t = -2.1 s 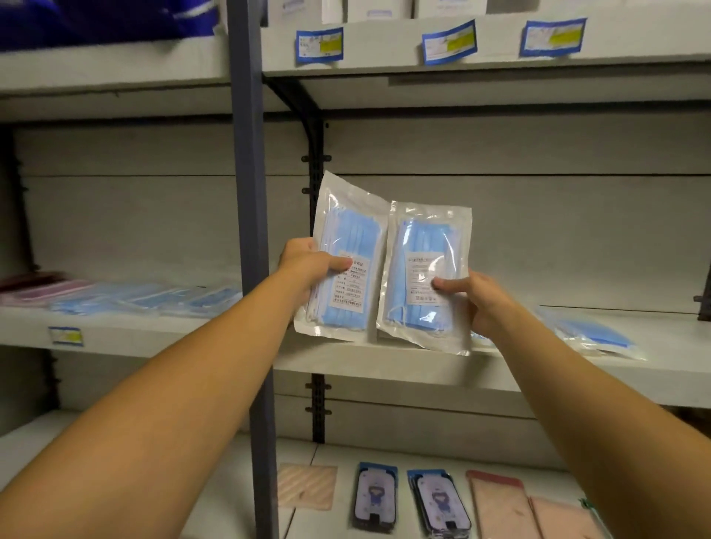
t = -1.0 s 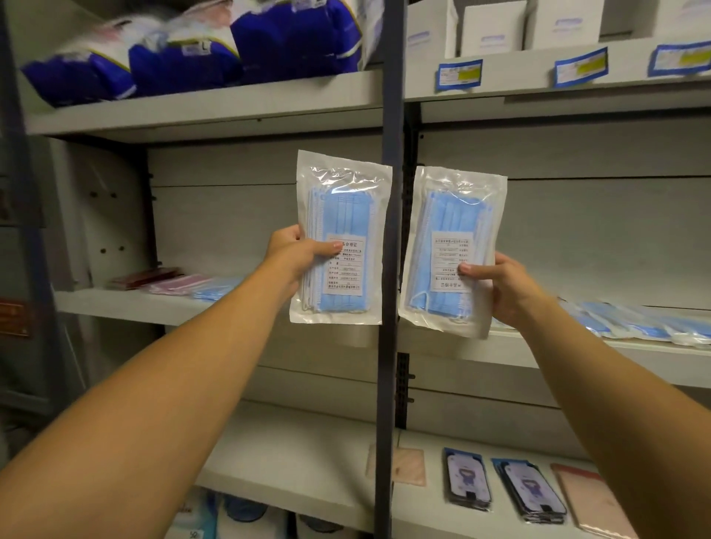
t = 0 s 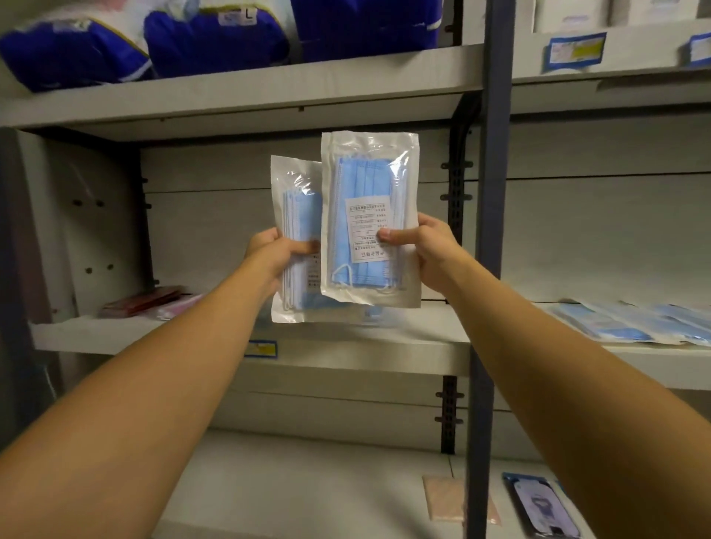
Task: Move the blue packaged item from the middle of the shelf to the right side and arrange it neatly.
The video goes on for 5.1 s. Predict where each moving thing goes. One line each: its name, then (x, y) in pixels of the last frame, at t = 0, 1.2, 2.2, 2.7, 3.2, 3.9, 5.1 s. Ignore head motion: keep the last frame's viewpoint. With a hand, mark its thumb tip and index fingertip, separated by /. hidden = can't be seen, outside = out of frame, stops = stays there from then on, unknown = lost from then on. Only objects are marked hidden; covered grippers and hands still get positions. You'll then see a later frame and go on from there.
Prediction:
clear pack of blue face masks: (302, 240) (391, 293) (393, 311) (393, 311) (393, 311) (393, 311) hidden
clear pack of blue face masks: (370, 219) (398, 194) (399, 202) (391, 241) (408, 308) (407, 311) (413, 312)
left hand: (324, 248)/(308, 236) (416, 290)/(410, 285) (371, 281)/(364, 263) (313, 280)/(310, 269) (308, 283)/(308, 270) (327, 285)/(328, 271) (306, 327)/(306, 314)
right hand: (380, 240)/(383, 223) (406, 212)/(412, 203) (402, 222)/(411, 209) (393, 239)/(404, 250) (408, 306)/(428, 308) (400, 301)/(428, 294) (411, 334)/(411, 311)

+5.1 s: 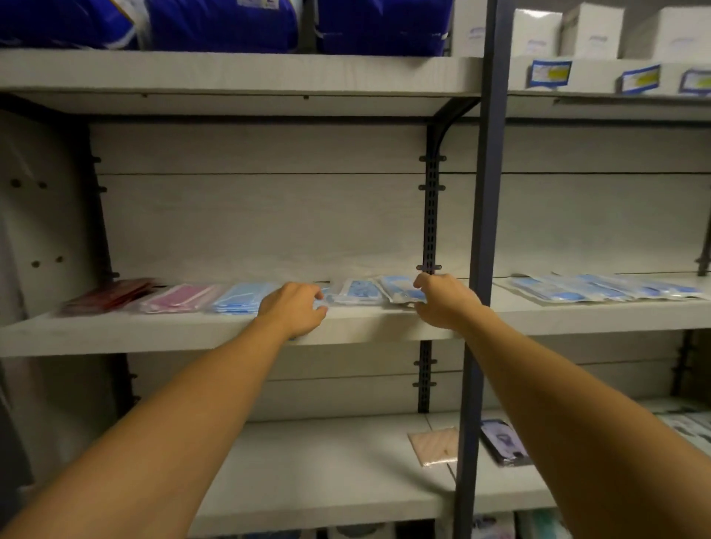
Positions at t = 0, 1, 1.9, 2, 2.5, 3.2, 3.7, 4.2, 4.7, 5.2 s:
clear pack of blue face masks: (542, 290) (542, 290) (542, 290) (542, 290) (542, 290) (537, 287) (533, 287) (527, 283) (538, 277) (550, 270)
clear pack of blue face masks: (667, 289) (667, 289) (667, 289) (667, 289) (667, 289) (667, 289) (665, 281) (660, 259) (647, 269) (658, 259)
left hand: (326, 305)/(319, 294) (537, 326)/(532, 327) (543, 280)/(537, 285) (539, 278)/(528, 282) (546, 278)/(505, 281) (537, 282)/(516, 287) (531, 283)/(510, 288) (518, 278)/(503, 277) (536, 271)/(507, 273) (541, 274)/(520, 267)
right hand: (422, 304)/(418, 286) (639, 318)/(624, 303) (669, 295)/(664, 288) (658, 286)/(655, 278) (636, 275)/(641, 272) (627, 272)/(637, 278) (636, 272)/(642, 286) (635, 258)/(640, 263) (620, 272)/(609, 263) (618, 263)/(611, 261)

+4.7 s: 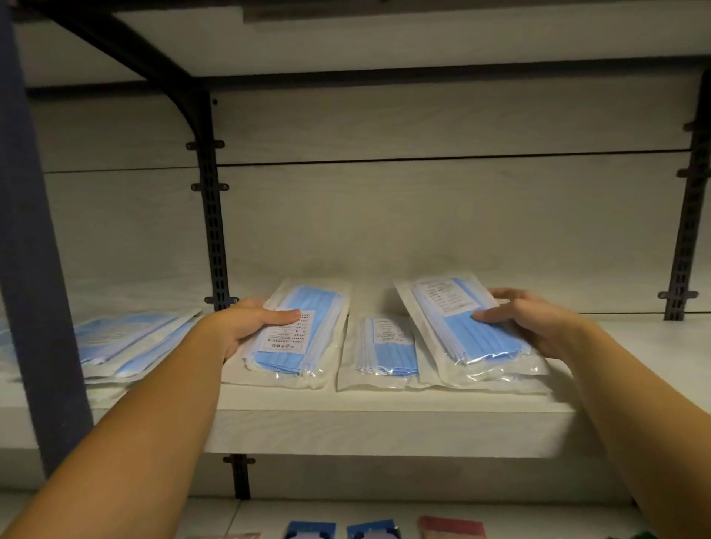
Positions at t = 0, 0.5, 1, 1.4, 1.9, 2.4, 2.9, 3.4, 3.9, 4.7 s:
clear pack of blue face masks: (293, 332) (288, 324) (204, 247) outside outside outside outside outside outside (71, 301)
clear pack of blue face masks: (469, 328) (456, 316) (338, 240) (125, 237) outside outside outside outside (54, 339) (64, 352)
left hand: (304, 320)/(291, 317) (291, 329)/(285, 312) (202, 276)/(197, 253) outside outside outside outside outside outside outside/(16, 295)
right hand: (473, 322)/(478, 303) (455, 308)/(457, 303) (362, 268)/(358, 241) (195, 281)/(218, 243) outside outside outside (43, 274)/(102, 265) (95, 319)/(143, 319) (93, 312)/(101, 305)

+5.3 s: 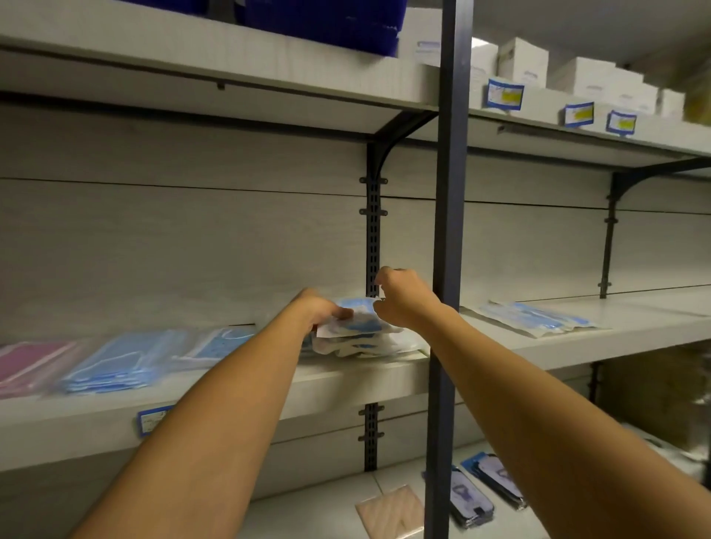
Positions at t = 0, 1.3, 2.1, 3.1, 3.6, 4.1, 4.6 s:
left hand: (356, 312)/(331, 314) (254, 328)/(248, 322) (318, 372)/(311, 359) (509, 371)/(498, 358) (526, 345)/(517, 339) (518, 320)/(507, 329) (517, 305)/(482, 310)
right hand: (385, 301)/(382, 287) (372, 322)/(371, 302) (431, 364)/(420, 341) (583, 376)/(567, 353) (609, 347)/(598, 334) (568, 311)/(567, 309) (553, 302)/(559, 300)

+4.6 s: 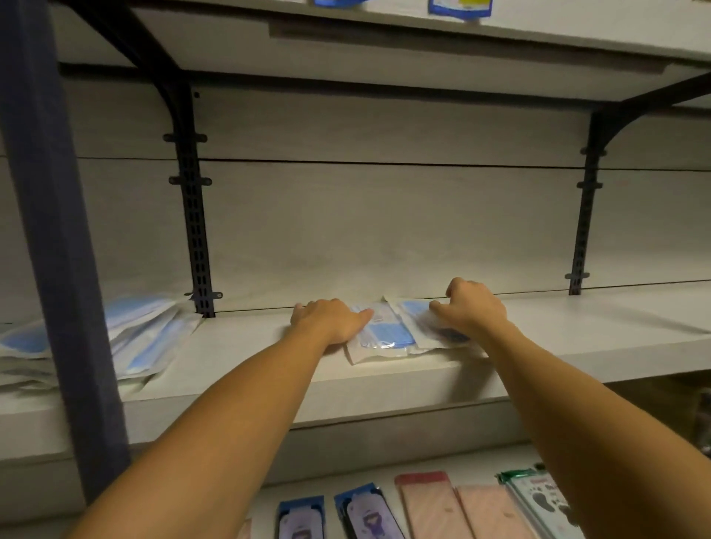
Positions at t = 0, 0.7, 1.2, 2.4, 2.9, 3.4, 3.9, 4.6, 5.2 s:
clear pack of blue face masks: (378, 332) (377, 331) (356, 327) (341, 333) (335, 325) (295, 288) (187, 284) outside outside
clear pack of blue face masks: (429, 322) (436, 324) (436, 323) (418, 330) (410, 314) (383, 283) (308, 283) outside outside
left hand: (370, 309)/(339, 311) (396, 319)/(365, 319) (361, 323)/(347, 278) (359, 323)/(341, 282) (349, 313)/(312, 289) (299, 295)/(277, 276) (199, 286)/(170, 267) outside unknown
right hand: (436, 304)/(451, 301) (422, 310)/(445, 312) (419, 310)/(441, 317) (421, 317)/(418, 320) (416, 311)/(416, 304) (396, 287)/(390, 270) (330, 290)/(323, 267) outside outside

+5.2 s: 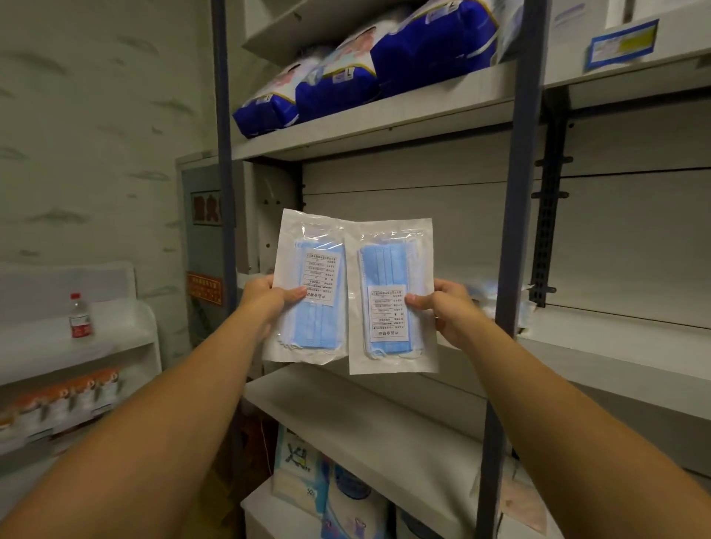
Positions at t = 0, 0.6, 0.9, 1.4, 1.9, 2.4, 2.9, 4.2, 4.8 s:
clear pack of blue face masks: (313, 289) (309, 248) (320, 243) (351, 239) (380, 237) (425, 271) (459, 282) (457, 291) (457, 291)
clear pack of blue face masks: (391, 297) (364, 257) (373, 256) (400, 250) (438, 233) (461, 216) (462, 210) (472, 270) (468, 273)
left hand: (309, 290)/(300, 284) (309, 252)/(301, 248) (320, 247)/(314, 242) (360, 242)/(359, 238) (386, 237)/(390, 235) (437, 255)/(441, 258) (465, 275)/(458, 274) (389, 267)/(393, 260) (389, 267)/(393, 259)
right hand: (407, 302)/(407, 290) (375, 261)/(377, 252) (383, 259)/(385, 251) (406, 253)/(412, 247) (444, 233)/(452, 232) (471, 220)/(477, 219) (470, 217)/(475, 218) (480, 258)/(491, 259) (484, 276)/(485, 275)

